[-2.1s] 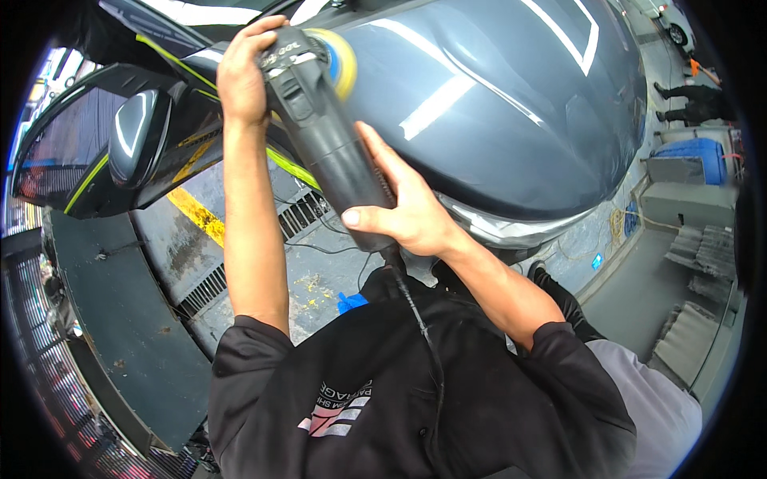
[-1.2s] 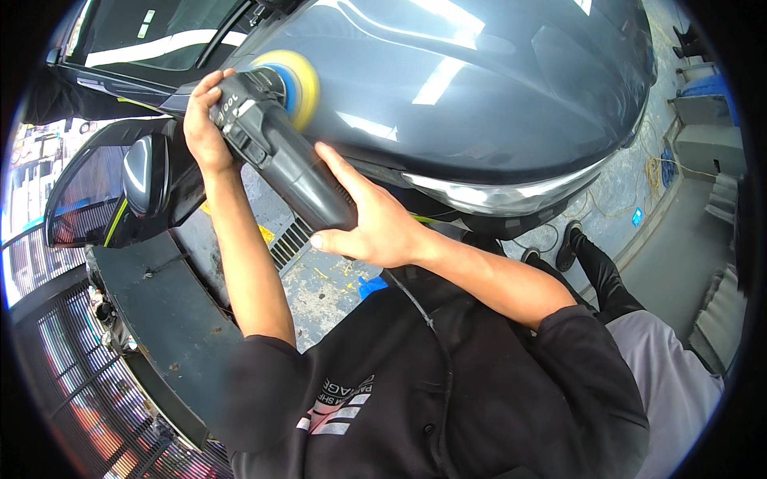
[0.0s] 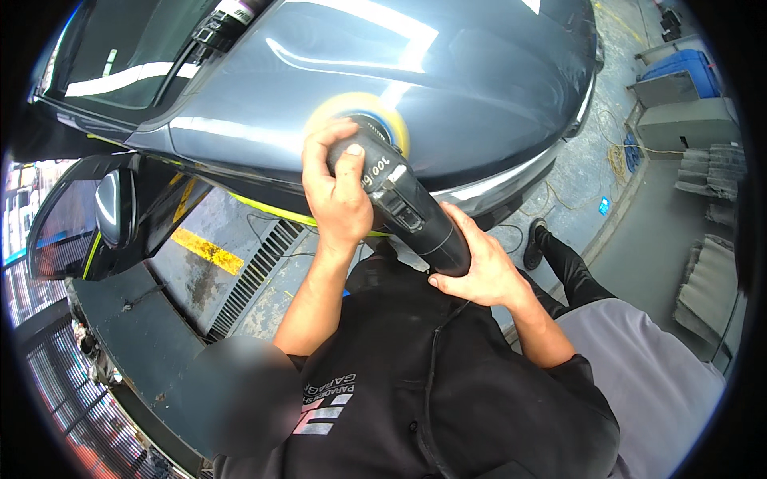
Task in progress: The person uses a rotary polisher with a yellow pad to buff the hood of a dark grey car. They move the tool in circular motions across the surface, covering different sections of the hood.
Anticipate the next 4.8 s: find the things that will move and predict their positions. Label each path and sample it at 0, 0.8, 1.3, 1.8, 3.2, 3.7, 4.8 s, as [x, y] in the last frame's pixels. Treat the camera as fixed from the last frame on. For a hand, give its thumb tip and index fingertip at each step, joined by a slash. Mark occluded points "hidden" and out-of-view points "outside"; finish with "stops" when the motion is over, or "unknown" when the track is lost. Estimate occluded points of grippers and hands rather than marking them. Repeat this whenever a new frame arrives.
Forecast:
black rotary polisher with yellow pad: [393, 187] [545, 193] [548, 178] [458, 183] [467, 184] [459, 182] [446, 180]
left hand: [354, 149]/[352, 128] [572, 161]/[578, 148] [580, 148]/[578, 127] [464, 166]/[458, 137] [468, 165]/[453, 148] [451, 169]/[439, 153] [429, 169]/[415, 152]
right hand: [437, 280]/[444, 203] [523, 269]/[536, 231] [532, 256]/[547, 221] [461, 282]/[488, 223] [469, 286]/[498, 228] [466, 286]/[496, 224] [464, 289]/[492, 221]

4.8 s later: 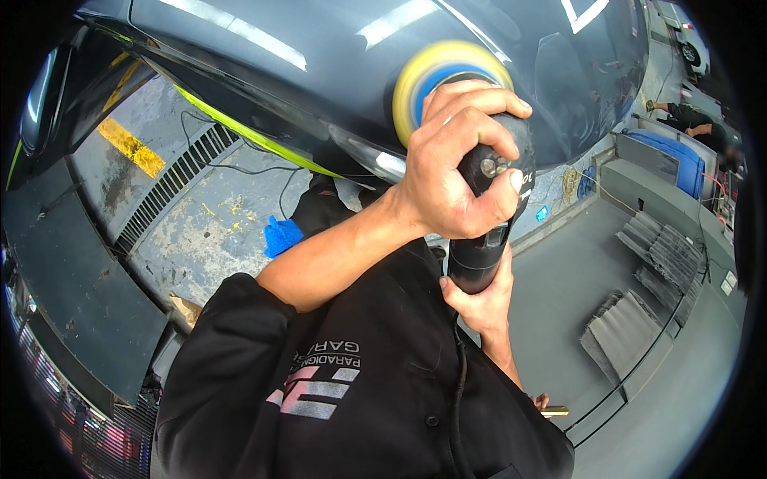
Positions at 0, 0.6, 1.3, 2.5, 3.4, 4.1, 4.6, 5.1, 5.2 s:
black rotary polisher with yellow pad: [484, 174] [493, 174] [500, 183] [389, 178] [407, 174] outside outside [513, 112] [527, 132]
left hand: [503, 173]/[501, 147] [520, 174]/[518, 151] [551, 180]/[547, 165] [352, 150]/[350, 125] [424, 156]/[407, 111] unknown
right hand: [444, 281]/[491, 221] [449, 281]/[487, 226] [446, 277]/[483, 235] [392, 282]/[425, 199] [398, 278]/[435, 198] [264, 161]/[338, 26] [316, 120]/[399, 9] [491, 239]/[508, 135] [500, 243]/[517, 150]

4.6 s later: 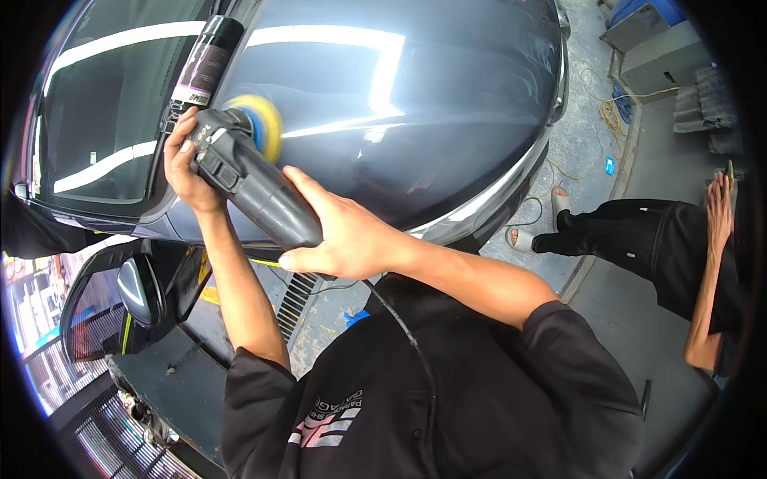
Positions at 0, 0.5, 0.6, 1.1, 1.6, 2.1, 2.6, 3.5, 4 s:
black rotary polisher with yellow pad: [248, 171] [400, 166] [427, 166] [514, 154] [567, 153] [562, 132] [538, 121] [377, 110] [283, 114]
left hand: [185, 146]/[194, 116] [343, 131]/[333, 104] [380, 128]/[367, 103] [509, 133]/[503, 108] [583, 129]/[584, 113] [576, 90]/[571, 74] [538, 62]/[533, 54] [321, 34]/[328, 24] [218, 64]/[230, 45]
right hand: [290, 262]/[299, 165] [456, 262]/[439, 169] [478, 258]/[461, 170] [541, 242]/[541, 167] [572, 227]/[575, 183] [562, 197]/[568, 154] [544, 194]/[549, 144] [426, 185]/[409, 105] [317, 189]/[321, 107]

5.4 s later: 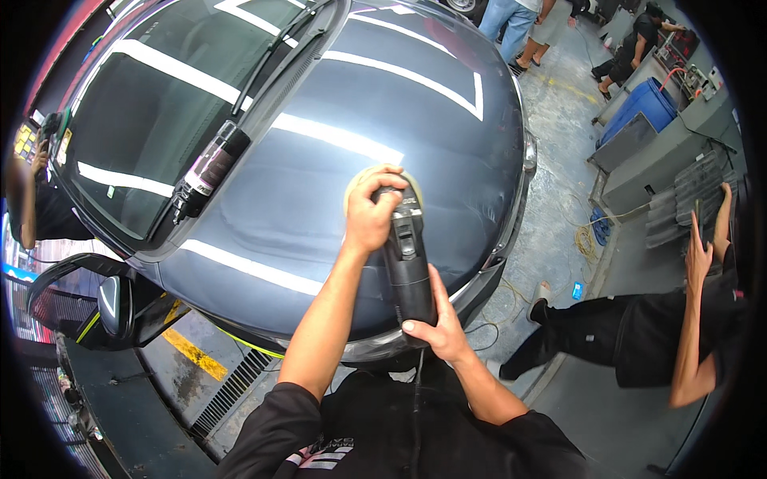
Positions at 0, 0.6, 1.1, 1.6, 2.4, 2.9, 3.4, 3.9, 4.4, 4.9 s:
black rotary polisher with yellow pad: [404, 251] [492, 258] [522, 258] [536, 236] [520, 257] [524, 225] [517, 217] [510, 204] [495, 185] [455, 148]
left hand: [394, 193]/[400, 185] [509, 215]/[513, 208] [552, 230]/[550, 226] [566, 209]/[561, 207] [555, 231]/[552, 228] [548, 181]/[545, 180] [541, 166]/[540, 165] [524, 138]/[522, 136] [506, 106]/[503, 105] [445, 58]/[448, 59]
right hand: [403, 325]/[426, 264] [472, 320]/[493, 277] [510, 315]/[505, 291] [533, 293]/[520, 272] [510, 316]/[501, 294] [516, 278]/[519, 254] [521, 270]/[523, 239] [520, 277]/[539, 219] [510, 259]/[534, 196] [472, 220]/[496, 152]

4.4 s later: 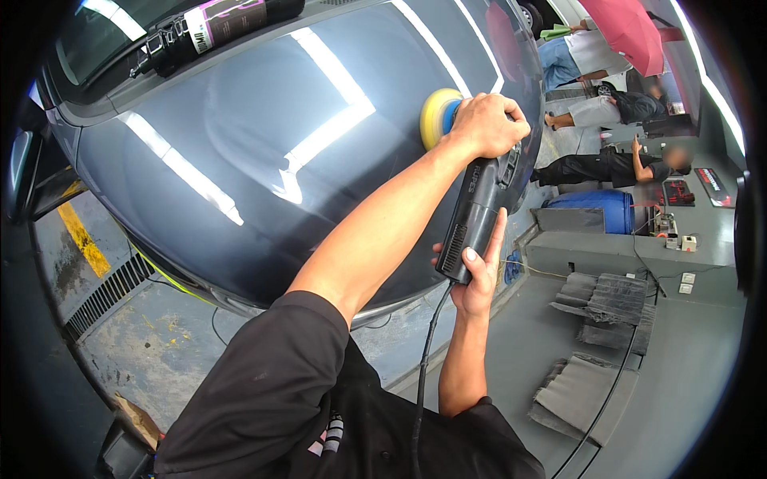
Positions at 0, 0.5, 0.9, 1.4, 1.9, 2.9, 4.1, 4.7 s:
black rotary polisher with yellow pad: [477, 182] [467, 132] [454, 93] [429, 73] [405, 58] [411, 72] [432, 101] [437, 120]
left hand: [523, 128]/[518, 126] [506, 62]/[503, 65] [488, 20]/[484, 24] outside outside outside/[441, 1] [458, 22]/[463, 29] [465, 39]/[470, 45]
right hand: [467, 250]/[502, 209] [463, 198]/[498, 157] [454, 150]/[488, 112] [428, 114]/[463, 83] [397, 93]/[440, 64] [398, 105]/[440, 78] [422, 140]/[457, 112] [426, 162]/[451, 135]

